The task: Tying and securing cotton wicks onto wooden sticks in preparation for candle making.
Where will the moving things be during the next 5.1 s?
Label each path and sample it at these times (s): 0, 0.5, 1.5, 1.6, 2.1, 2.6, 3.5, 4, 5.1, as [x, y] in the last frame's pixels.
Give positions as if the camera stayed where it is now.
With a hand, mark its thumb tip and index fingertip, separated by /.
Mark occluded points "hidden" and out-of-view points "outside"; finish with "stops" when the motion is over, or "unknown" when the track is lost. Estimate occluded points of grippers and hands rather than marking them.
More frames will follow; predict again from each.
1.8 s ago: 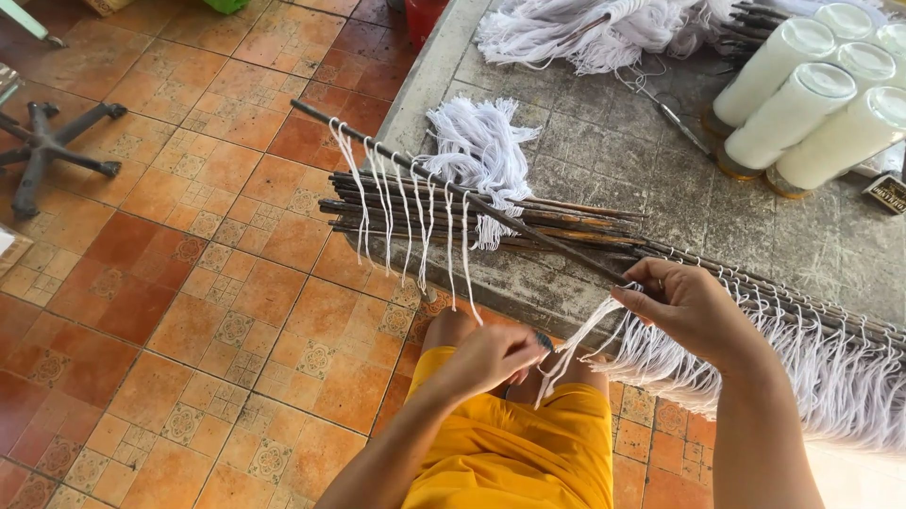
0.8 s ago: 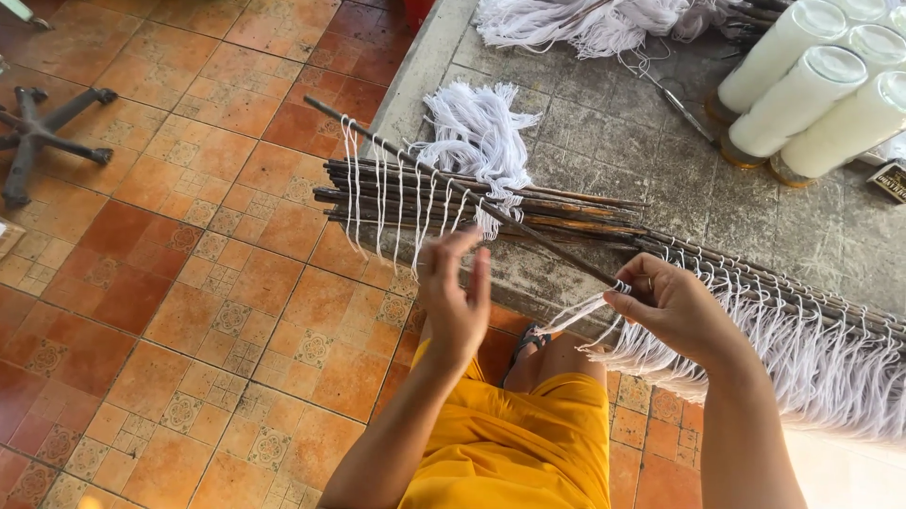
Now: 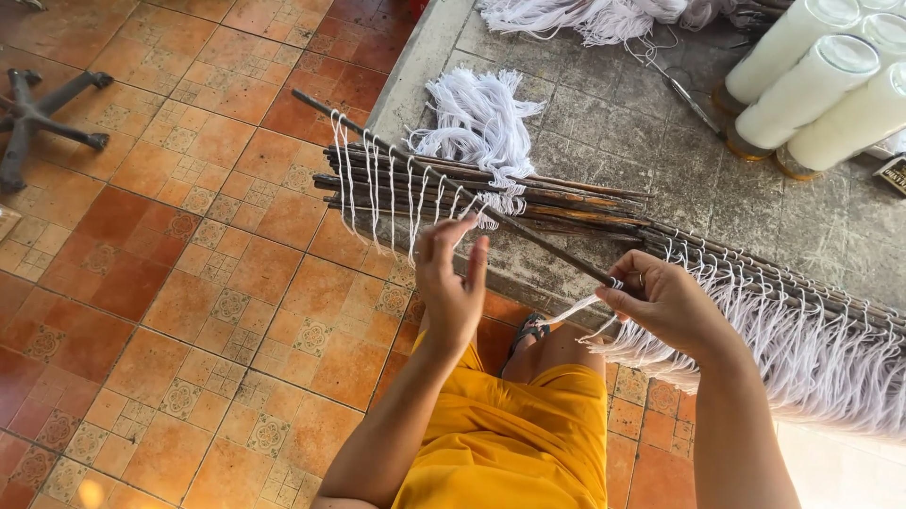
dark wooden stick with white wicks: [464, 192] [456, 199] [449, 153] [438, 157] [435, 172] [423, 178] [440, 168] [446, 176] [489, 207]
left hand: [486, 239]/[484, 225] [578, 279]/[581, 284] [567, 283]/[567, 287] [575, 290]/[572, 292] [550, 268]/[558, 281] [572, 300]/[570, 290] [539, 261]/[550, 262] [541, 257]/[557, 267] [536, 269]/[508, 207]
right hand: [602, 297]/[606, 291] [599, 296]/[599, 290] [591, 290]/[589, 277] [582, 287]/[585, 278] [585, 290]/[584, 285] [579, 290]/[587, 284] [612, 283]/[613, 262] [633, 284]/[623, 267] [668, 288]/[647, 258]

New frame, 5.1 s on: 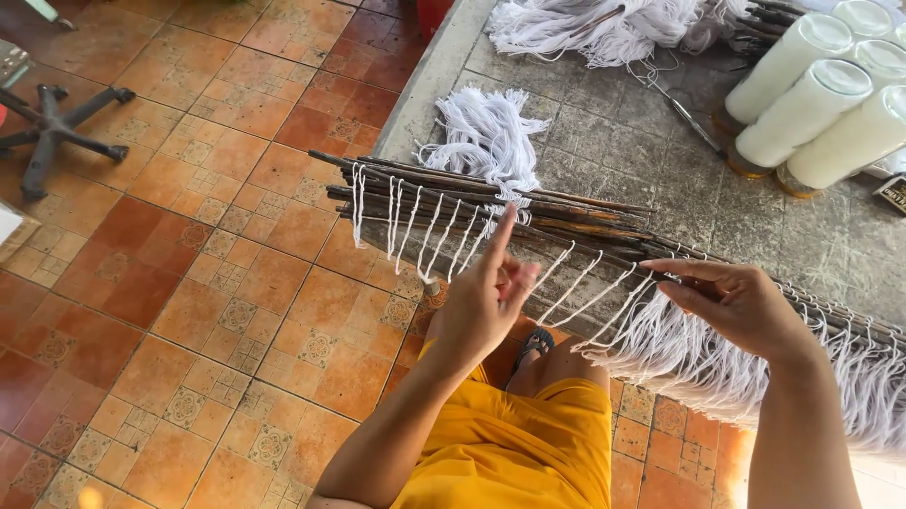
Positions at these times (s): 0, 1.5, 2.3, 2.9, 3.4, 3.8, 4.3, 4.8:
dark wooden stick with white wicks: [495, 218] [509, 238] [510, 241] [510, 245] [513, 240] [507, 234] [498, 236] [487, 228]
left hand: [541, 276]/[514, 216] [469, 267]/[435, 218] [431, 252]/[398, 211] [408, 249]/[380, 212] [408, 252]/[389, 216] [516, 289]/[506, 246] [547, 297]/[526, 246] [577, 315]/[569, 264]
right hand: [668, 298]/[648, 268] [684, 307]/[665, 280] [696, 310]/[676, 284] [697, 313]/[676, 288] [700, 311]/[681, 287] [690, 307]/[672, 281] [679, 304]/[660, 280] [668, 300]/[650, 273]

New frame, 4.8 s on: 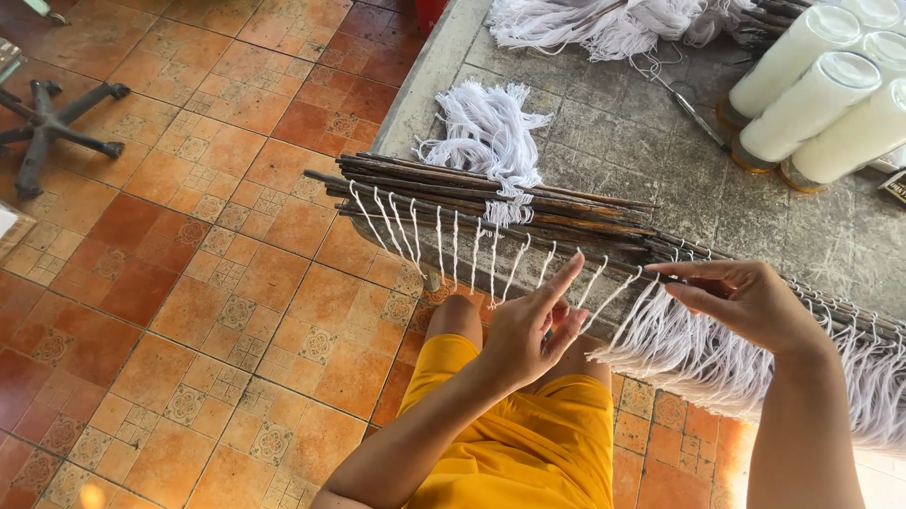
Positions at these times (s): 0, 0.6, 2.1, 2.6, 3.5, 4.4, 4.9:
dark wooden stick with white wicks: [488, 226] [488, 214] [518, 226] [521, 225] [542, 223] [897, 388] outside
left hand: [581, 314]/[573, 264] [615, 327]/[610, 269] [403, 235]/[368, 199] [456, 248]/[434, 206] [635, 321]/[644, 269] [805, 355]/[833, 347] outside
right hand: [674, 298]/[655, 271] [665, 271]/[643, 245] [688, 252]/[675, 254] [689, 254]/[673, 254] [738, 274]/[717, 273] outside outside

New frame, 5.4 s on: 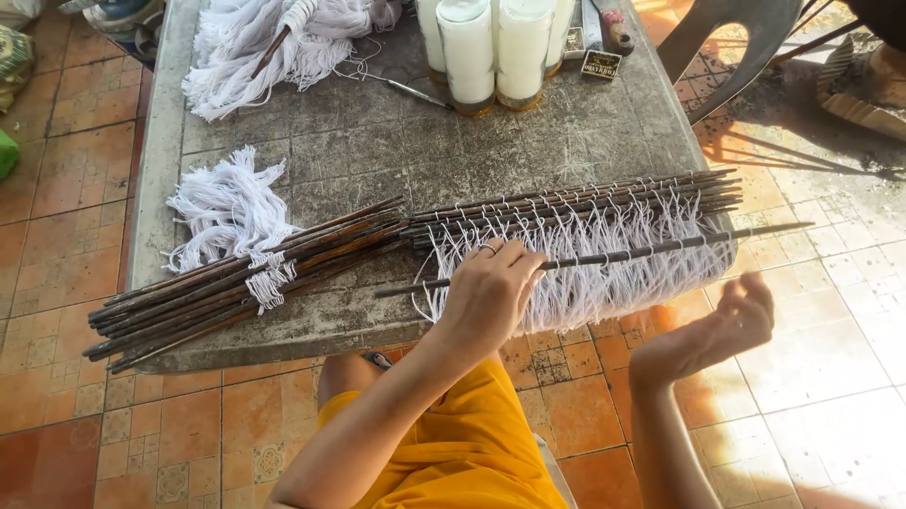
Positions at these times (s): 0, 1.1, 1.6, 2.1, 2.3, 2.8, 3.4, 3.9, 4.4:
dark wooden stick with white wicks: [597, 259] [656, 366] [589, 219] [570, 200] [566, 198] [557, 199] hidden hidden hidden
left hand: [533, 270]/[539, 259] [585, 359]/[604, 347] [520, 230]/[517, 227] [517, 214]/[513, 210] [523, 213]/[519, 203] [535, 226]/[516, 196] [272, 282]/[256, 262] [223, 302]/[201, 292] [225, 301]/[198, 281]
right hand: [722, 303]/[725, 291] [545, 459]/[543, 454] [613, 247]/[607, 232] [569, 215]/[578, 183] [565, 212]/[576, 183] [559, 212]/[573, 186] [362, 260]/[342, 244] [282, 273]/[277, 253] [294, 270]/[283, 252]

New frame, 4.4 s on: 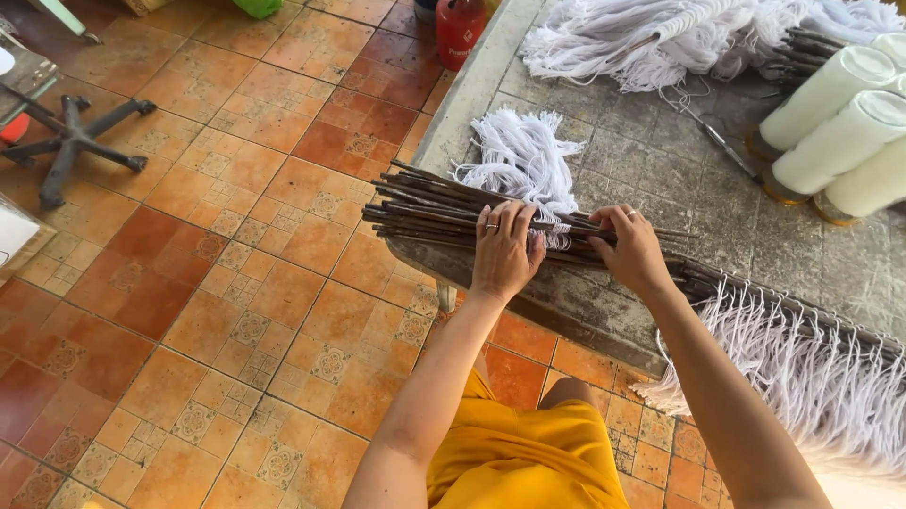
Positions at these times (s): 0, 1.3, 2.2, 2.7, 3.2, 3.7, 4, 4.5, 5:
brown wooden stick with white wicks: [545, 218] [658, 79] [528, 257] [540, 226] [528, 257] [559, 278] [587, 263] [597, 255] [607, 262]
left hand: [539, 236]/[533, 208] [542, 239]/[545, 216] [667, 357]/[684, 339] [621, 416]/[621, 373] [670, 375]/[674, 367] [601, 332]/[616, 339] [611, 330]/[607, 328] [631, 328]/[620, 319] [636, 310]/[631, 307]
right hand: [589, 243]/[596, 223] [744, 239]/[751, 208] [716, 390]/[705, 372] [710, 365]/[704, 360] [698, 382]/[693, 380] [723, 397]/[716, 394] [748, 392]/[736, 380] [769, 387]/[758, 376] [781, 387]/[771, 377]

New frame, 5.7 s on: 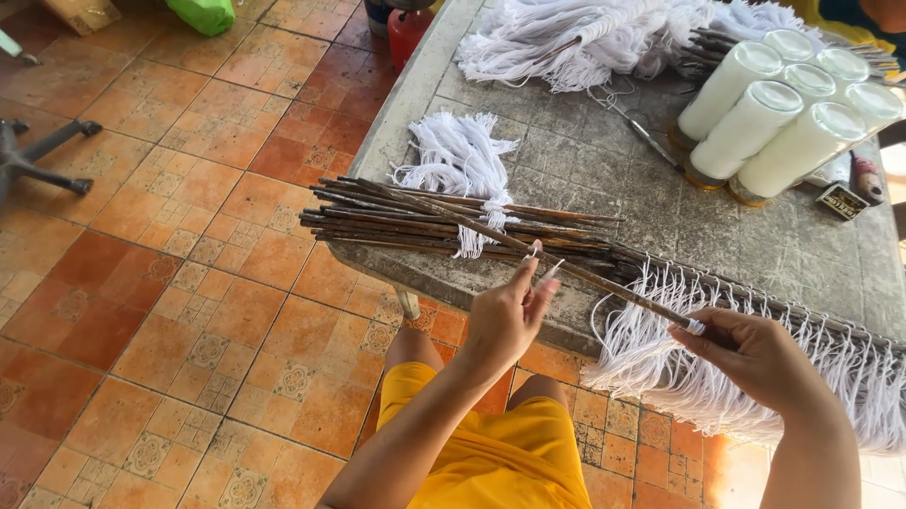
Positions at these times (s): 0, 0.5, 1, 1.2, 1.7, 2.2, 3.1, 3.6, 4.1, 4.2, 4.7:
brown wooden stick with white wicks: [535, 254] [563, 264] [589, 284] [592, 285] [613, 265] [507, 225] [463, 235] [492, 254] [537, 267] [541, 264] [471, 237]
left hand: [555, 296]/[538, 260] [522, 278]/[529, 265] [438, 252]/[440, 212] [421, 247]/[423, 210] [462, 288]/[475, 297] [636, 375]/[631, 334] [599, 338]/[599, 338] [467, 270]/[484, 269] [385, 247]/[399, 242] [393, 249]/[396, 241] [608, 350]/[609, 343]
right hand: [683, 348]/[674, 336] [716, 369]/[706, 359] [751, 393]/[735, 377] [757, 399]/[744, 380] [775, 395]/[756, 381] [675, 355]/[673, 356] [619, 345]/[618, 340] [643, 354]/[640, 354] [683, 370]/[671, 360] [688, 373]/[677, 362] [632, 356]/[630, 351]

